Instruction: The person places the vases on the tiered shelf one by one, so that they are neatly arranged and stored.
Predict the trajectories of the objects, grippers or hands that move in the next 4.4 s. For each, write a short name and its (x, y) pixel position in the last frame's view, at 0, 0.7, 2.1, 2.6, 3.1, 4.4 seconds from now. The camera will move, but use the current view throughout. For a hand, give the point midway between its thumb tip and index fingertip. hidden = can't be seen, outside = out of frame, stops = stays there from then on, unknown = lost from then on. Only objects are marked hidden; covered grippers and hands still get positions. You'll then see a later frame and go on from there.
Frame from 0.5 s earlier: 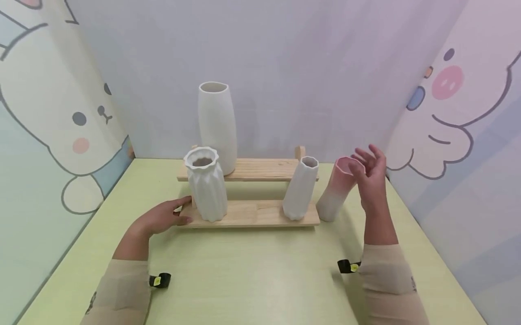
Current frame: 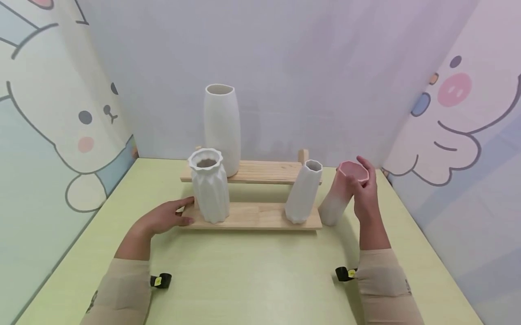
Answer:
pink and white gradient vase: (339, 193) (339, 194) (338, 194) (347, 191) (356, 170) (315, 138)
right hand: (357, 165) (357, 166) (357, 165) (372, 161) (385, 133) (331, 98)

